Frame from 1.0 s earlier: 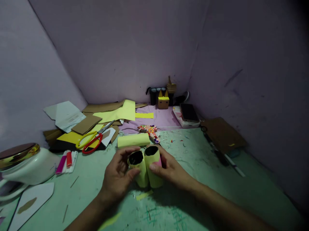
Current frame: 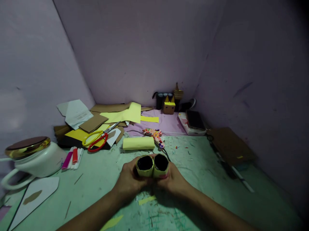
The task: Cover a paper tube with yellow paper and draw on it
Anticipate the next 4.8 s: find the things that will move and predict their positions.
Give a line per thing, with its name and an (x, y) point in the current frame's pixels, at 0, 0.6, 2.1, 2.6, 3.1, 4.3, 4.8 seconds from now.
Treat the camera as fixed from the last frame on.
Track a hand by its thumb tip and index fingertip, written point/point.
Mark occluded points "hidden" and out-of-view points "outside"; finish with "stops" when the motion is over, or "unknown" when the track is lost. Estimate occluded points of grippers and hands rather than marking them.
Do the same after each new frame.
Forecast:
short yellow paper tube: (145, 168) (147, 165) (117, 148) (114, 138) (110, 149) stops
yellow tube with pink heart: (161, 167) (161, 165) (186, 149) stops
long yellow paper tube: (139, 144) (139, 144) (139, 144) (139, 144) (140, 143) (159, 170) (163, 169)
left hand: (156, 181)/(153, 162) (155, 171)/(152, 160) (116, 148)/(112, 145) (122, 151)/(120, 137) (131, 143)/(124, 137) (135, 141)/(147, 137) (145, 148)/(148, 151)
right hand: (148, 186)/(147, 161) (154, 174)/(153, 151) (185, 145)/(192, 134) (183, 143)/(186, 132) (174, 151)/(174, 140) (166, 157)/(164, 161) (164, 162)/(161, 159)

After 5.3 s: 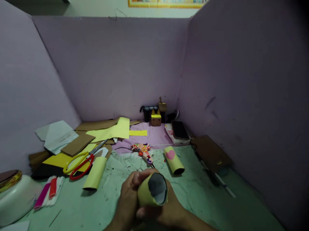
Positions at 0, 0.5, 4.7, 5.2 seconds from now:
long yellow paper tube: (153, 192) (150, 188) (152, 183) (154, 176)
red and yellow scissors: (84, 161) (84, 161) (71, 162) hidden
left hand: (143, 173)/(144, 178) (151, 201)/(139, 164) (76, 161)/(73, 161) unknown
right hand: (137, 222)/(141, 176) (141, 205)/(142, 188) (143, 210)/(146, 183) (156, 166)/(151, 168)

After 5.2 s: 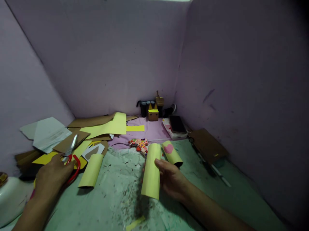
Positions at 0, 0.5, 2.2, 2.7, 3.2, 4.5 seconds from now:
long yellow paper tube: (152, 171) (149, 173) hidden hidden (137, 186) (119, 176)
white marker with purple tip: (221, 176) (221, 176) (221, 176) (229, 180) (212, 207) (159, 224)
right hand: (154, 160)/(149, 163) (153, 165)/(146, 161) (231, 171)/(226, 174) (253, 201)/(242, 197) (227, 230)/(222, 224) outside

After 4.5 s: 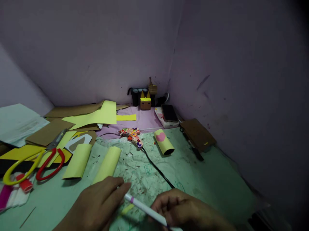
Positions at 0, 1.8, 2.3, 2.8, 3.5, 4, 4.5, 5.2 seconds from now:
long yellow paper tube: (107, 168) (90, 164) (125, 177) (124, 178) (131, 177) (135, 176) (128, 176) (130, 176)
white marker with purple tip: (151, 212) (136, 158) (153, 139) (173, 153) (153, 163) (160, 160) (177, 146) (161, 157)
left hand: (111, 197)/(128, 186) (96, 157)/(100, 153) (130, 174)/(130, 160) (132, 175)/(132, 158) (139, 191)/(140, 165) (142, 192)/(144, 169) (137, 174)/(136, 171) (137, 175)/(139, 164)
right hand: (166, 229)/(152, 219) (140, 171)/(136, 168) (156, 142)/(154, 138) (166, 141)/(162, 151) (129, 179)/(135, 147) (132, 175)/(141, 149) (163, 138)/(153, 138) (143, 150)/(141, 157)

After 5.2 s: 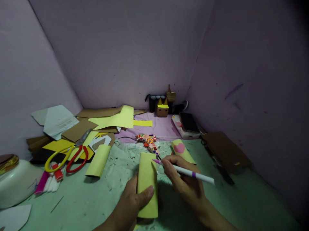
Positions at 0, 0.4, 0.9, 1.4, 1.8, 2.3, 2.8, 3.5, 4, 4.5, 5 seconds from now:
long yellow paper tube: (148, 185) (148, 186) (148, 186) (148, 186) (149, 186) (146, 180) (147, 181) (147, 181) (147, 182) (148, 180) (145, 170)
white marker with purple tip: (184, 171) (184, 171) (180, 173) (186, 169) (184, 170) (184, 174) (180, 175) (179, 178) (180, 174) (173, 168) (192, 164)
left hand: (157, 185)/(156, 173) (157, 187)/(157, 173) (157, 188)/(157, 173) (158, 189)/(157, 173) (158, 189)/(157, 173) (154, 203)/(156, 179) (155, 206)/(156, 175) (155, 207)/(157, 178) (155, 206)/(156, 176) (154, 196)/(157, 183) (156, 198)/(154, 181)
right hand: (163, 160)/(161, 167) (163, 160)/(161, 167) (160, 163)/(157, 169) (165, 159)/(165, 171) (164, 159)/(162, 168) (163, 164)/(162, 175) (160, 165)/(159, 176) (160, 171)/(161, 185) (162, 164)/(160, 174) (155, 172)/(158, 158) (174, 157)/(166, 158)

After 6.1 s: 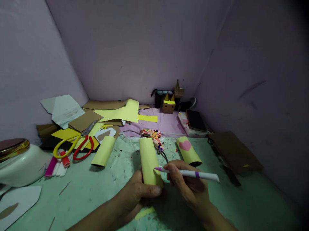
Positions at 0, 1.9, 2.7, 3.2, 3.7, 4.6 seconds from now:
long yellow paper tube: (151, 164) (152, 164) (154, 165) (162, 173) (163, 180) (167, 189)
white marker with purple tip: (187, 173) (188, 170) (191, 160) (193, 157) (191, 158) (187, 158)
left hand: (162, 193)/(162, 173) (162, 193)/(161, 174) (163, 192)/(161, 179) (170, 203)/(160, 172) (166, 200)/(164, 184) (173, 208)/(170, 185)
right hand: (169, 166)/(162, 172) (172, 161)/(167, 169) (174, 152)/(175, 145) (177, 153)/(179, 144) (175, 158)/(177, 146) (174, 168)/(171, 148)

